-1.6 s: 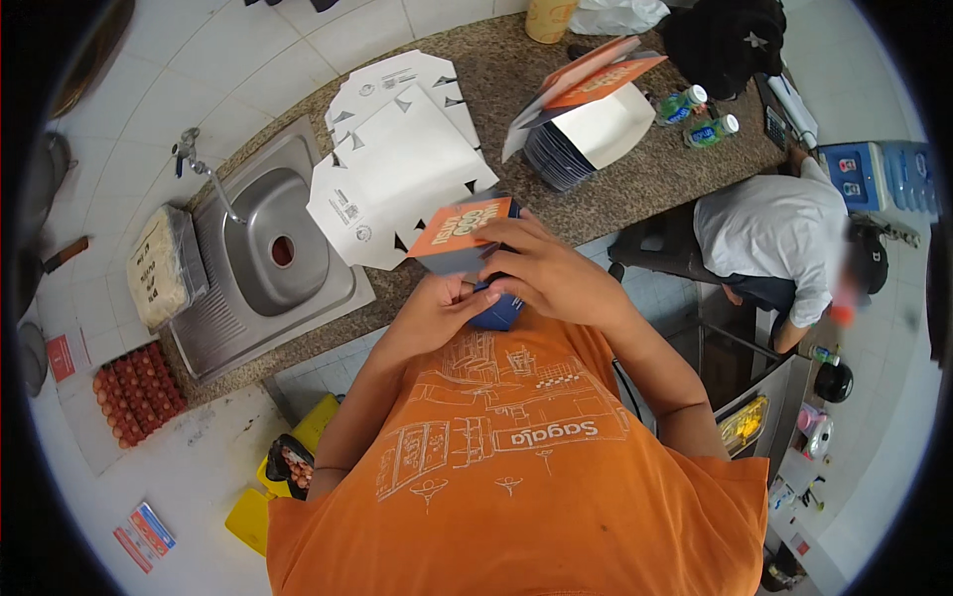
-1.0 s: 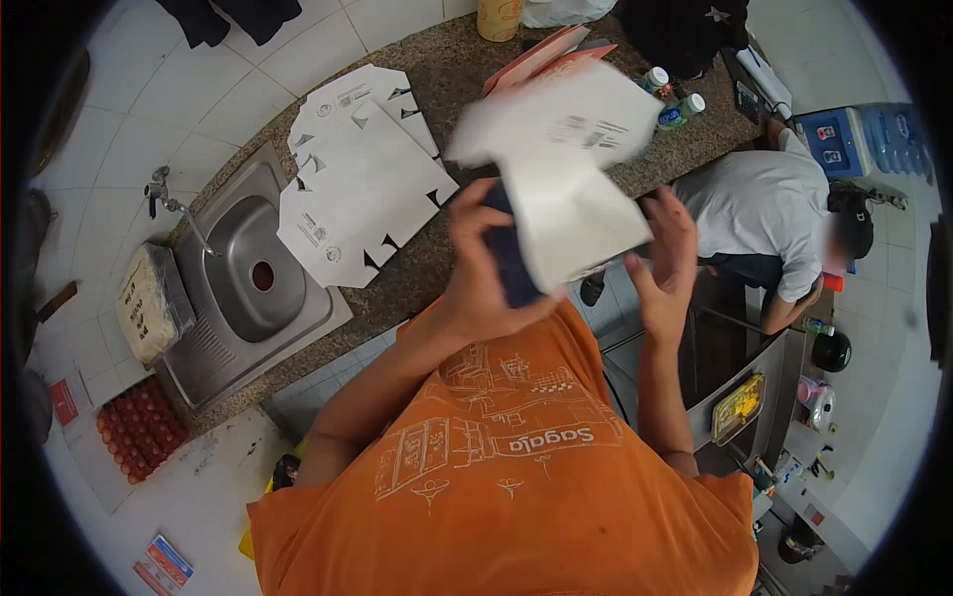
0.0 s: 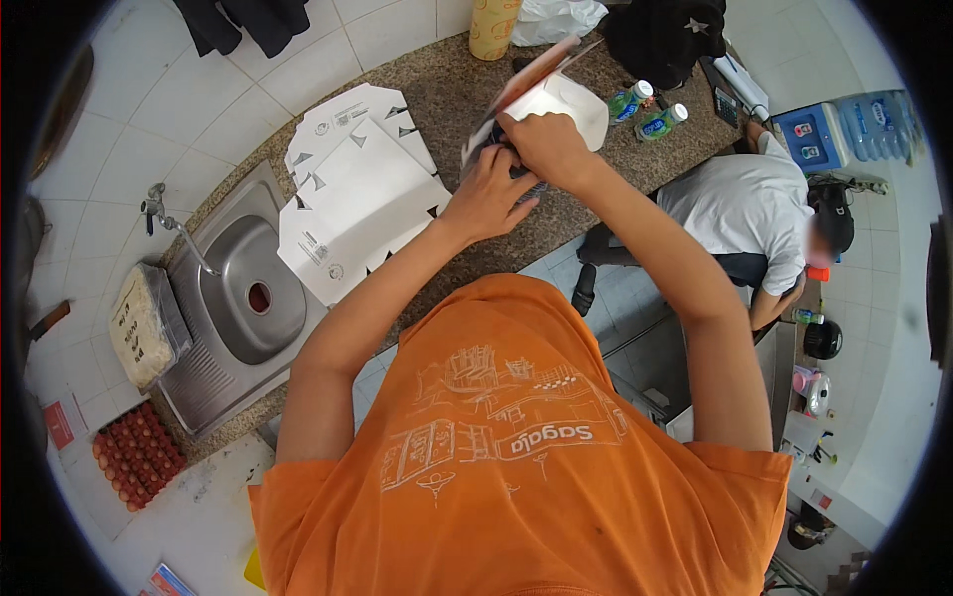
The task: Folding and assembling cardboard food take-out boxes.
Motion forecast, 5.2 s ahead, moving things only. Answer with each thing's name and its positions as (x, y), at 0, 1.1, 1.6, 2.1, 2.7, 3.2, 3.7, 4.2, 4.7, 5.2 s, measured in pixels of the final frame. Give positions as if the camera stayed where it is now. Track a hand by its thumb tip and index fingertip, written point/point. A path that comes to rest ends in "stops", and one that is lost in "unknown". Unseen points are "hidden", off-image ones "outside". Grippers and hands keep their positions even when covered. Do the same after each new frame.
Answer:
blue and orange cardboard take-out box: (362, 206) (356, 210) (407, 340) (417, 379) (376, 249) (359, 250) (406, 272) (342, 274) (353, 263) (432, 313)
left hand: (530, 202)/(536, 176) (413, 247)/(401, 229) (408, 320)/(402, 323) (431, 360)/(444, 358) (345, 253)/(360, 231) (420, 270)/(425, 254) (373, 254)/(390, 233) (364, 249)/(388, 231) (394, 262)/(410, 256) (445, 328)/(454, 308)
right hand: (510, 145)/(516, 134) (544, 224)/(540, 216) (473, 250)/(472, 219) (446, 320)/(438, 307) (421, 310)/(406, 269) (441, 271)/(445, 245) (456, 283)/(405, 277) (445, 275)/(423, 257) (425, 286)/(433, 254) (453, 281)/(446, 265)

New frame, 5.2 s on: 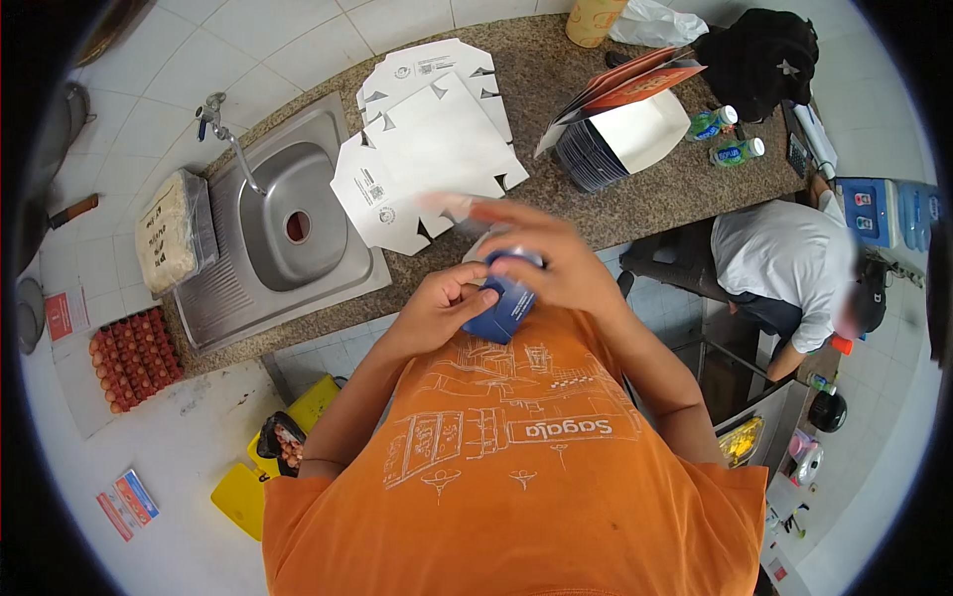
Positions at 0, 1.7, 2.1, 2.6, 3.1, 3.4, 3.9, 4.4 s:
blue and orange cardboard take-out box: (494, 276) (641, 111) (643, 104) (636, 119) stops
blue and orange cardboard take-out box: (424, 161) (424, 161) (424, 161) (424, 161) (428, 159) (484, 276) (486, 330) (481, 336)
left hand: (490, 297)/(502, 279) (595, 183)/(605, 161) (601, 193)/(617, 170) (551, 216)/(555, 185) (438, 176)/(436, 169) (450, 259)/(450, 266) (471, 329)/(484, 341) (476, 320)/(484, 343)
right hand: (513, 250)/(510, 232) (604, 130)/(617, 119) (599, 136)/(604, 120) (600, 144)/(621, 131) (606, 216)/(605, 208) (553, 229)/(556, 210) (501, 297)/(499, 281) (498, 310)/(496, 287)

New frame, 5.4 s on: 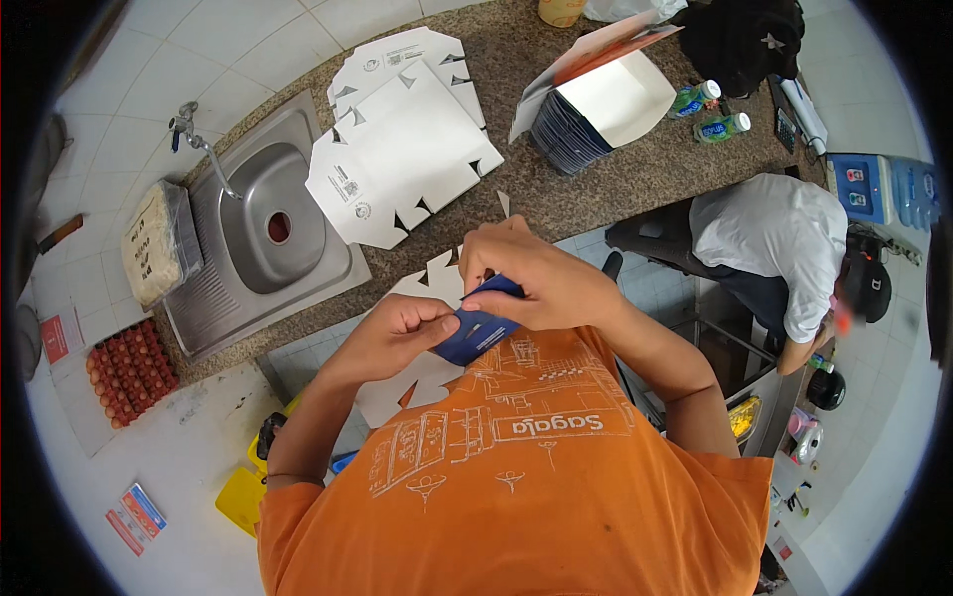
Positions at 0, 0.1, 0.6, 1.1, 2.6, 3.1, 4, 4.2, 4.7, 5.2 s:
blue and orange cardboard take-out box: (454, 325) (454, 324) (435, 330) (383, 188) (365, 188) (440, 174) (364, 191) (373, 208) (438, 268) (426, 259)
left hand: (454, 320)/(458, 337) (456, 321)/(461, 340) (455, 306)/(466, 320) (383, 175)/(408, 148) (465, 222)/(467, 224) (386, 158)/(409, 147) (407, 196)/(428, 187) (409, 210)/(428, 202) (466, 304)/(473, 301) (460, 295)/(471, 266)
right hand: (474, 306)/(480, 290) (476, 306)/(483, 289) (465, 300)/(449, 281) (445, 255)/(452, 197) (480, 229)/(489, 196) (476, 243)/(435, 225) (460, 210)/(444, 186) (451, 235)/(441, 206) (480, 251)/(470, 228) (470, 281)/(444, 247)

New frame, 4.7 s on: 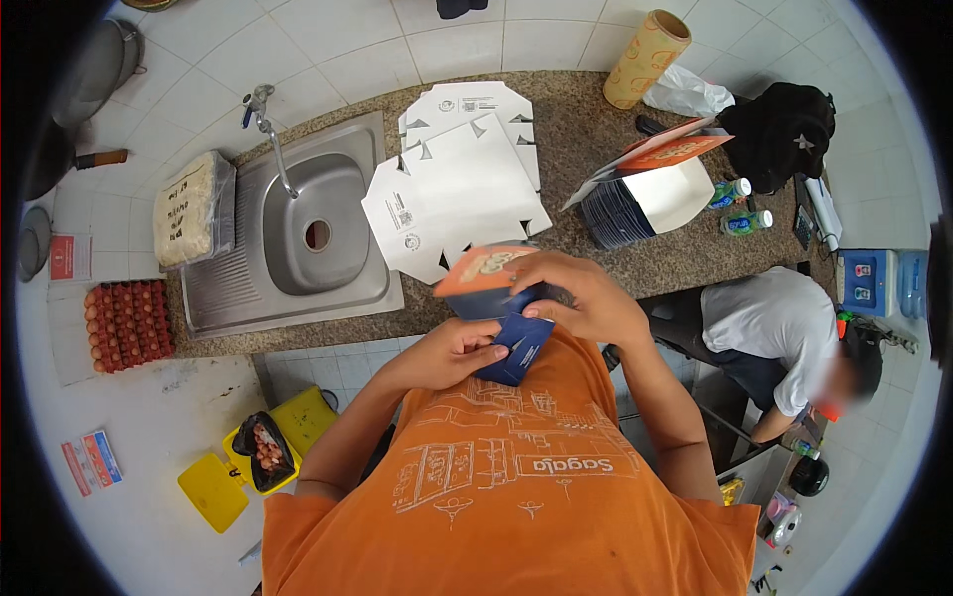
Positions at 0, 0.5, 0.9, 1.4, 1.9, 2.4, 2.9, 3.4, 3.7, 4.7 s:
blue and orange cardboard take-out box: (502, 313) (492, 302) (507, 316) (640, 284) (749, 283) (676, 171) (661, 173) (667, 188) stops
blue and orange cardboard take-out box: (454, 194) (454, 194) (454, 194) (454, 194) (454, 194) (454, 194) (454, 194) (454, 190) (458, 191) (458, 367)
left hand: (502, 351)/(508, 350) (499, 342)/(511, 318) (499, 353)/(504, 325) (567, 348)/(537, 247) (647, 315)/(664, 257) (622, 237)/(640, 228) (620, 233)/(636, 220) (509, 256)/(502, 226) (468, 197)/(465, 195) (494, 360)/(504, 370)
right hand: (530, 305)/(526, 284) (516, 331)/(500, 295) (522, 339)/(507, 312) (644, 381)/(674, 312) (686, 305)/(703, 292) (629, 194)/(648, 185) (611, 192)/(628, 196) (662, 275)/(666, 259) (614, 292)/(615, 278) (519, 352)/(509, 341)

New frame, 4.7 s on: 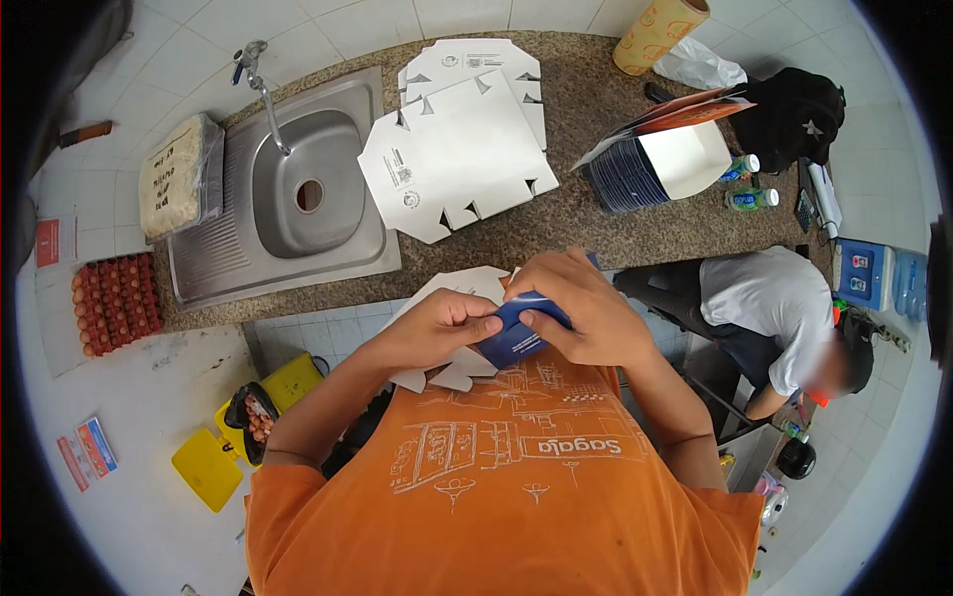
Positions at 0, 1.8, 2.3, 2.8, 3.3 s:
blue and orange cardboard take-out box: (484, 328) (510, 203) (448, 177) (459, 189) (525, 257)
left hand: (502, 322)/(512, 333) (462, 196)/(485, 166) (459, 182)/(484, 179) (469, 201)/(493, 190) (502, 308)/(519, 291)
right hand: (530, 313)/(521, 301) (561, 233)/(541, 187) (535, 259)/(525, 212) (513, 220)/(532, 162) (541, 234)/(539, 223)

